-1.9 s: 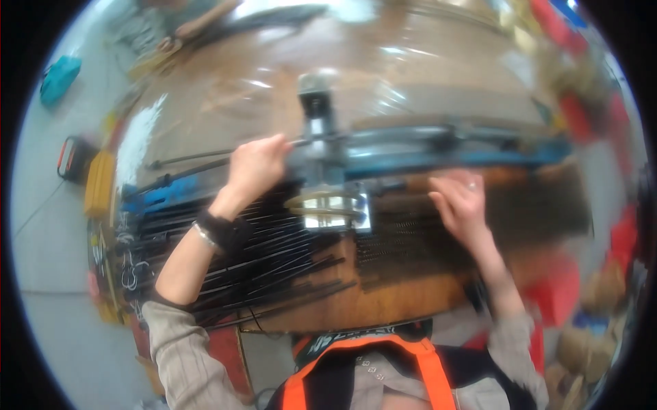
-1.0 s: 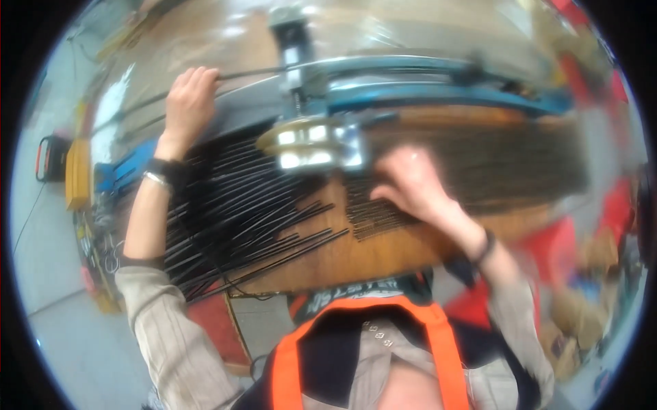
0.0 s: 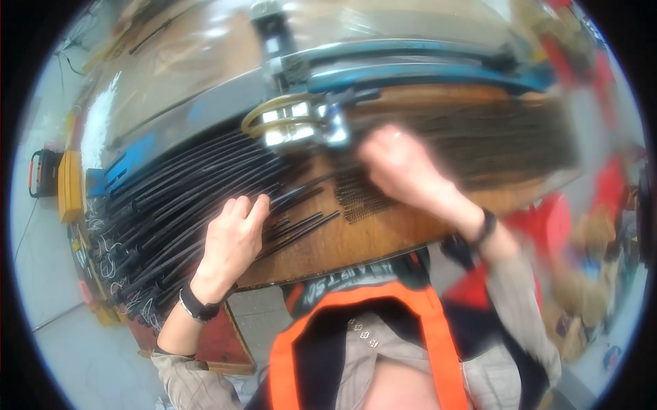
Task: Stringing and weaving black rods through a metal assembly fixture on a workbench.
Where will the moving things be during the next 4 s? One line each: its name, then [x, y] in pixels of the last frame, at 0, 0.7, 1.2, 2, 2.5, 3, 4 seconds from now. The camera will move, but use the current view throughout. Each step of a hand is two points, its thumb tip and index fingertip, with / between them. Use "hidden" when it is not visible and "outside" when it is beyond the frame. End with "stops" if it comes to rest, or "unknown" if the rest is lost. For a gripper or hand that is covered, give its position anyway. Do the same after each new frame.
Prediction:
black umbrella shaft: [231, 220] [246, 216] [249, 215] [257, 239] [272, 215] [313, 63] [172, 109]
long thin coil spring: [452, 154] [457, 169] [463, 177] [471, 196] [454, 176] [477, 100] [432, 57]
left hand: [254, 216]/[264, 203] [258, 222]/[267, 204] [260, 221]/[270, 204] [280, 244]/[284, 226] [304, 218]/[301, 213] [357, 74]/[384, 59] [193, 94]/[202, 69]
right hand: [375, 164]/[373, 159] [356, 193]/[352, 172] [358, 191]/[369, 180] [363, 220]/[362, 205] [368, 203]/[365, 180] [459, 100]/[471, 82] [426, 72]/[431, 54]

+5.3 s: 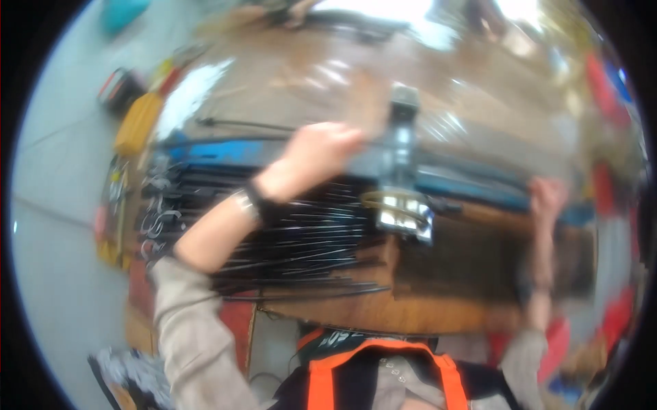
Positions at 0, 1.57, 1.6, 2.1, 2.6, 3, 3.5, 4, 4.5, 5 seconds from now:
black umbrella shaft: [298, 140] [323, 144] [322, 142] [299, 119] [307, 103] stops
black umbrella shaft: hidden hidden hidden hidden [282, 226] [283, 236] [276, 252] [412, 185] [459, 181] [442, 177]
long thin coil spring: [472, 167] [492, 172] [492, 172] hidden hidden hidden hidden hidden hidden hidden
long thin coil spring: hidden hidden hidden hidden [469, 264] [476, 261] [488, 280] [521, 227] [536, 228] [526, 241]
left hand: [357, 148]/[351, 143] [362, 146]/[355, 146] [361, 147]/[355, 147] [321, 149]/[324, 141] [333, 228]/[324, 215] [350, 252]/[347, 243] [369, 281]/[355, 275] [413, 211]/[436, 201] [467, 196]/[486, 190] [457, 200]/[473, 195]
right hand: [536, 185]/[536, 183] [443, 224]/[446, 207] [442, 225]/[444, 208] [422, 255]/[429, 248] [410, 262]/[411, 256] [414, 259]/[408, 251] [416, 277]/[415, 259] [487, 233]/[513, 214] [532, 219]/[542, 208] [514, 224]/[526, 210]

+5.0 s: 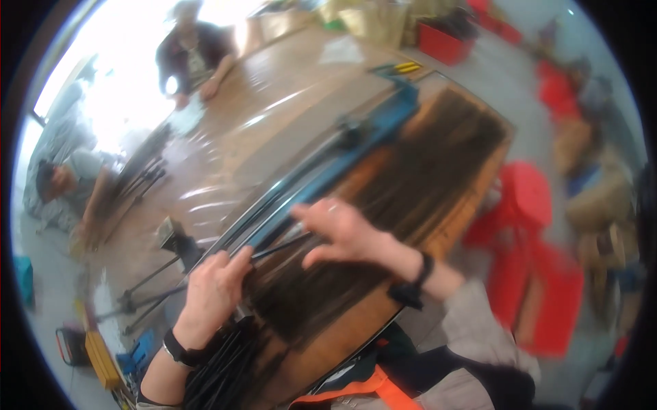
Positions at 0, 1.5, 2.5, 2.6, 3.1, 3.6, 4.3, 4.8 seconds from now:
black umbrella shaft: [210, 275] [130, 350] [155, 318] [155, 309] [163, 309] [170, 299] [150, 275] [146, 275]
long thin coil spring: [334, 223] [175, 247] [267, 199] [270, 200] [265, 204] [258, 203] hidden hidden
left hand: [243, 268]/[248, 253] [131, 349]/[122, 338] [175, 298]/[172, 290] [181, 281]/[177, 279] [187, 281]/[184, 284] [184, 281]/[183, 286] [163, 276]/[155, 260] [193, 320]/[186, 319]
right hand: [314, 221]/[308, 200] [180, 269]/[183, 265] [320, 152]/[317, 151] [321, 152]/[320, 151] [319, 160]/[312, 153] [277, 263]/[267, 250] [315, 325]/[301, 318] [311, 323]/[301, 320]

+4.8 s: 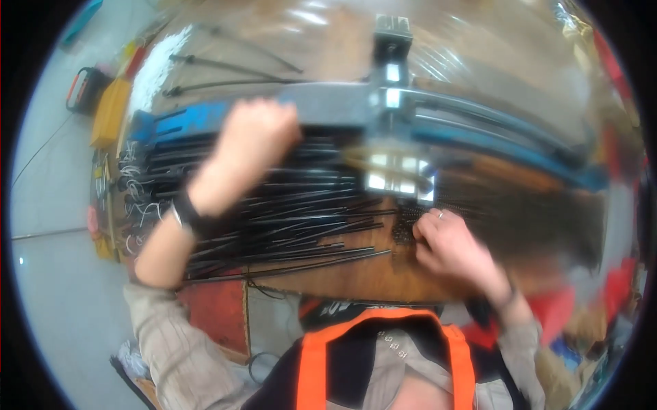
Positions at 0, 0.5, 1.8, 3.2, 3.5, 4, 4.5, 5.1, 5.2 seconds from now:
black umbrella shaft: hidden [239, 191] [302, 90] [286, 102] [193, 48] [175, 111] [183, 120] [282, 92] [280, 93]
long thin coil spring: [483, 225] [479, 234] [515, 173] [506, 174] [482, 130] [392, 44] [462, 85] [482, 114] [481, 111]
left hand: [289, 131]/[284, 123] [293, 206]/[300, 193] [412, 138]/[443, 127] [376, 121]/[414, 111] [198, 46]/[210, 20] [150, 133]/[148, 113] [177, 126]/[177, 109] [337, 88]/[325, 92] [337, 88]/[327, 92]
right hand: [423, 245]/[423, 235] [402, 237]/[402, 220] [504, 188]/[518, 171] [492, 173]/[505, 145] [482, 135]/[481, 125] [376, 60]/[375, 53] [472, 100]/[470, 102] [541, 134]/[543, 134] [541, 134]/[543, 133]

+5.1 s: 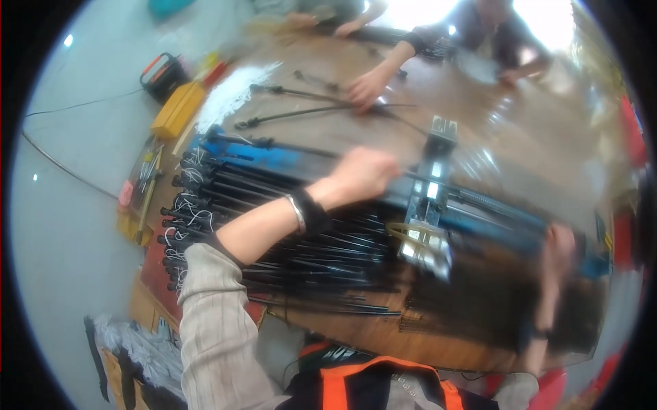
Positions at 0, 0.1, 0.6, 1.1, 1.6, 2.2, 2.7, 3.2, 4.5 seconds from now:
black umbrella shaft: [344, 159] [342, 159] [341, 159] [345, 163] [318, 120] [343, 96] stops
black umbrella shaft: hidden hidden hidden hidden hidden [314, 236] [338, 262] [377, 271] [429, 209]
long thin coil spring: [503, 212] [503, 210] [489, 206] [489, 206] hidden hidden hidden hidden hidden
long thin coil spring: hidden hidden hidden hidden hidden [486, 302] [491, 306] [487, 301] [542, 278]
left hand: [395, 173]/[386, 173] [396, 173]/[387, 174] [397, 168]/[386, 169] [395, 171]/[387, 173] [349, 140]/[350, 139] [355, 252]/[358, 240] [379, 285]/[391, 271] [391, 279]/[412, 273] [442, 209]/[472, 207]
right hand: [550, 231]/[551, 232] [550, 231]/[551, 231] [496, 264]/[500, 251] [462, 257]/[467, 238] [420, 305]/[434, 284] [423, 291]/[430, 290] [436, 290]/[435, 284] [433, 296]/[447, 277] [519, 273]/[528, 258]

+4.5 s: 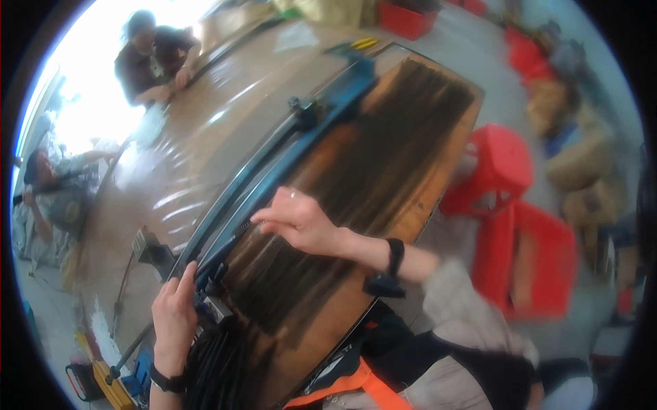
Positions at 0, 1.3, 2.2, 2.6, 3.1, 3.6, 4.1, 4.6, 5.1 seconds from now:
black umbrella shaft: [172, 307] [175, 351] [128, 374] [132, 375] [145, 345] [153, 322] [156, 317] [156, 312] [134, 316]
long thin coil spring: [287, 195] [254, 257] [147, 240] [129, 262] [232, 197] [240, 190] [212, 222] [212, 222] hidden
left hand: [182, 290]/[186, 264] [187, 343]/[184, 318] [131, 376]/[121, 365] [137, 377]/[126, 367] [156, 329]/[151, 319] [170, 286]/[170, 288] [171, 290]/[170, 295] [169, 293]/[169, 297] [144, 299]/[141, 300]
right hand: [262, 231]/[252, 215] [234, 279]/[223, 269] [149, 276]/[149, 272] [158, 291]/[157, 288] [267, 153]/[264, 153] [278, 140]/[280, 137] [261, 221]/[242, 215] [251, 268]/[234, 260] [278, 306]/[262, 298]

